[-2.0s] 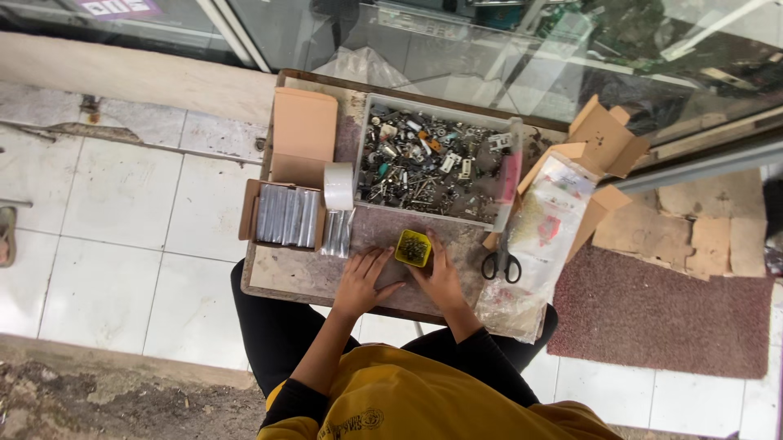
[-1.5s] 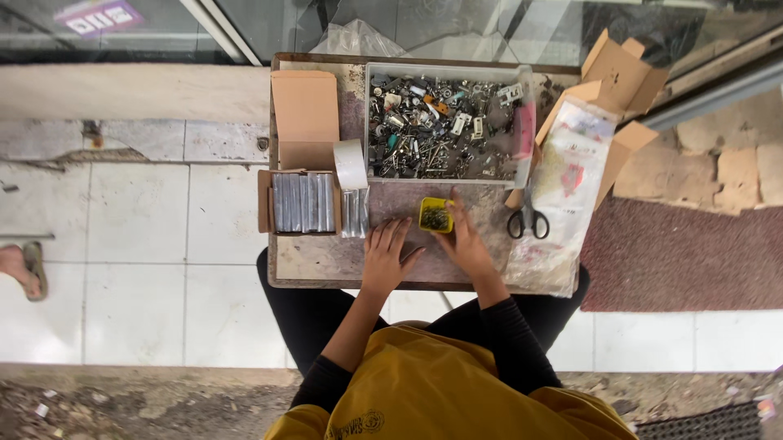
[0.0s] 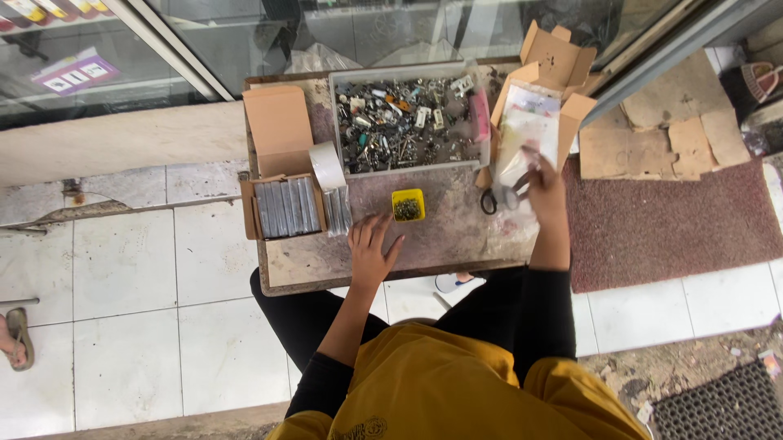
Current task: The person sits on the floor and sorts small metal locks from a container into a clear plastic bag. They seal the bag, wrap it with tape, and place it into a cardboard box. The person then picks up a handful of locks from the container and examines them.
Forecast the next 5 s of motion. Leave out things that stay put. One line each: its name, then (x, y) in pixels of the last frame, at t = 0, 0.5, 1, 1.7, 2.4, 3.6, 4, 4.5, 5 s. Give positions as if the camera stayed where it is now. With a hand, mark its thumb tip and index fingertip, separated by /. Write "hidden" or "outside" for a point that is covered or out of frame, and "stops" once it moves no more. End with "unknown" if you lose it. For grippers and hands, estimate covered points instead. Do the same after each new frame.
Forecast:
small yellow plastic cup: (407, 205) (407, 205) (407, 205) (421, 199) (429, 196) stops
clear plastic bag: (514, 181) (399, 227) (394, 223) (370, 204) (382, 231) (383, 229) (388, 237) (401, 236) (410, 240)
batch of small metal locks: (407, 209) (407, 209) (407, 209) (420, 202) (427, 200) stops
left hand: (402, 235)/(393, 214) (393, 235)/(396, 231) (375, 239)/(382, 242) (362, 215)/(363, 230) (357, 260)/(324, 230) (378, 252)/(392, 249) (389, 259)/(378, 240) (390, 237)/(399, 222) (396, 251)/(406, 242)
right hand: (532, 169)/(523, 150) (419, 210)/(412, 208) (414, 198)/(410, 196) (418, 213)/(421, 185) (416, 225)/(410, 244) (412, 254)/(404, 257) (409, 241)/(421, 258) (402, 237)/(423, 204) (423, 237)/(421, 224)

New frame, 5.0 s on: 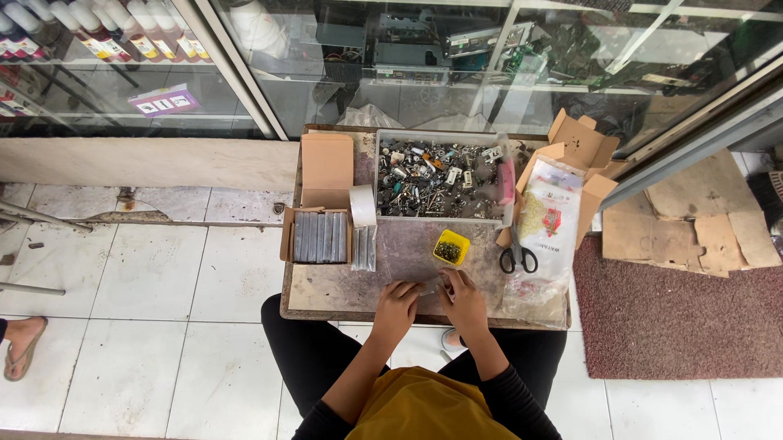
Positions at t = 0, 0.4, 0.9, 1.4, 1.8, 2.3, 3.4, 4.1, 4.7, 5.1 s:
small yellow plastic cup: (450, 248) (450, 248) (450, 248) (450, 273) (438, 296) (443, 288) (433, 261) (435, 253) (434, 228) (432, 227)
clear plastic bag: (428, 286) (420, 284) (420, 284) (420, 271) (428, 274) (428, 271) (419, 271) (418, 270) (417, 252) (415, 251)
batch of small metal locks: (448, 251) (448, 251) (449, 251) (448, 275) (438, 298) (444, 289) hidden hidden hidden hidden
left hand: (414, 294)/(424, 287) (406, 288)/(423, 275) (408, 288)/(423, 274) (403, 269)/(416, 251) (420, 276)/(428, 261) (421, 279)/(427, 262) (417, 259)/(426, 247) (419, 254)/(428, 244) (419, 233)/(428, 224) (416, 236)/(426, 226)
right hand: (441, 286)/(440, 273) (430, 287)/(423, 281) (442, 260)/(454, 230) (439, 288)/(464, 245) (433, 315)/(443, 265) (435, 301)/(447, 265) (422, 281)/(435, 221) (427, 271)/(431, 213) (430, 244)/(427, 189) (420, 236)/(425, 188)

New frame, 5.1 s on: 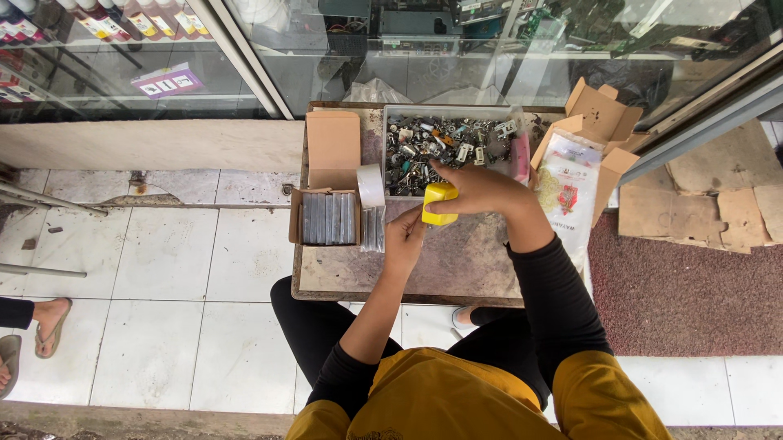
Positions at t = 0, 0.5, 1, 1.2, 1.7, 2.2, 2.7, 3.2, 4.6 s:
small yellow plastic cup: (439, 204) (436, 201) (483, 228) (488, 226) (495, 223) stops
batch of small metal locks: hidden hidden (411, 238) (410, 224) (430, 256) (430, 251) (431, 246) (410, 241) (430, 243)
left hand: (424, 214)/(435, 204) (416, 211)/(424, 202) (395, 202)/(403, 196) (403, 202)/(411, 197) (385, 211)/(404, 194) (424, 235)/(430, 229) (387, 249)/(390, 240) (384, 249)/(390, 240) (418, 237)/(421, 232)
right hand: (428, 214)/(433, 164) (425, 204)/(433, 165) (475, 243)/(490, 208) (476, 240)/(498, 208) (434, 227)/(434, 225) (425, 230)/(431, 230) (433, 219)/(433, 220) (432, 219)/(432, 218) (450, 225)/(448, 221)

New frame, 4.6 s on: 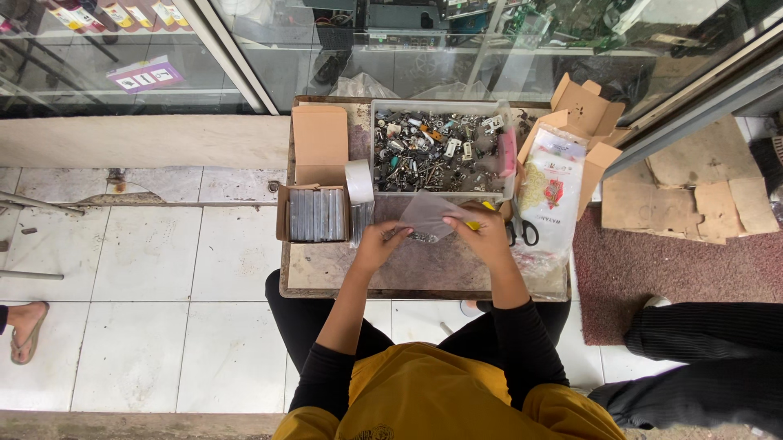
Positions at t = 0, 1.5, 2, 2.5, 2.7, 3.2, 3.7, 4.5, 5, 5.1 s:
clear plastic bag: (428, 219) (421, 207) (424, 227) (428, 239) (429, 245) (431, 245) (423, 241) stops
batch of small metal locks: (423, 237) (421, 249) (412, 249) (429, 252) (430, 254) (426, 257) (423, 258) stops
left hand: (411, 231)/(415, 227) (425, 259)/(421, 240) (420, 259)/(417, 241) (418, 251)/(420, 245) (416, 254)/(419, 248) (416, 253)/(419, 248) (404, 249)/(400, 235) (418, 264)/(418, 255) (411, 258)/(407, 259) (408, 258)/(404, 260)
right hand: (444, 219)/(442, 215) (428, 255)/(428, 248) (431, 251)/(431, 240) (441, 252)/(440, 240) (445, 247)/(442, 240) (436, 259)/(435, 250) (440, 253)/(444, 253) (426, 271)/(427, 256) (432, 259)/(435, 262) (431, 258)/(436, 263)

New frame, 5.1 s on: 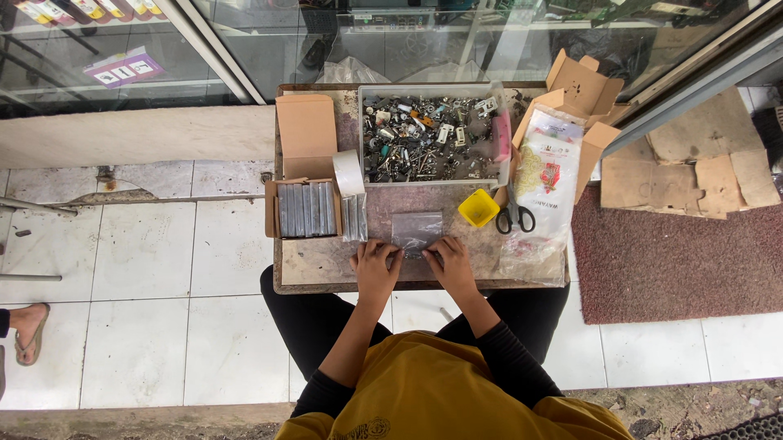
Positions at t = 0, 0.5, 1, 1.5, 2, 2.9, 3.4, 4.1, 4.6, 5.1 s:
left hand: (401, 251)/(397, 253) (396, 251)/(385, 258) (415, 262)/(414, 255) (414, 261)/(415, 254) (404, 263)/(402, 256) (395, 246)/(388, 234) (419, 225)/(415, 217) (400, 267)/(403, 260) (399, 257)/(397, 257) (395, 254)/(392, 250)
right hand: (425, 250)/(430, 255) (424, 249)/(430, 253) (425, 250)/(429, 252) (424, 267)/(422, 263) (425, 258)/(423, 254) (418, 263)/(411, 257) (419, 265)/(412, 259) (420, 263)/(416, 257) (432, 256)/(431, 250) (414, 261)/(409, 256)

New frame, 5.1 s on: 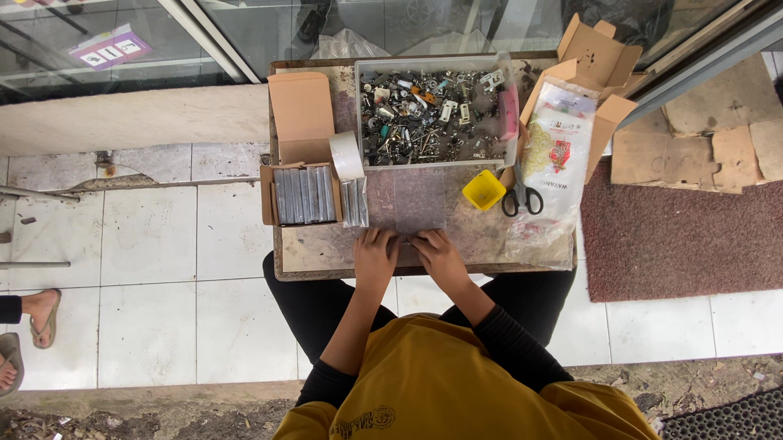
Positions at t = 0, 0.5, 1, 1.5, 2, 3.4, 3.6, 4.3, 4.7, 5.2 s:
batch of small metal locks: (416, 241) (415, 242) (413, 244) (423, 240) (413, 248) (417, 236) (417, 234) (416, 231) (415, 227) (418, 221)
left hand: (398, 239)/(395, 235) (415, 254)/(413, 221) (411, 247)/(408, 242) (409, 249)/(408, 241) (412, 254)/(410, 242) (414, 243)/(412, 236) (407, 237)/(408, 237) (411, 234)/(409, 231) (412, 238)/(410, 224) (404, 229)/(403, 224)
right hand: (418, 246)/(413, 241) (419, 246)/(412, 238) (425, 249)/(417, 239) (443, 247)/(445, 236) (419, 249)/(416, 244) (425, 239)/(422, 235) (425, 239)/(426, 232) (427, 229)/(426, 228) (422, 230)/(418, 225) (429, 227)/(427, 213)

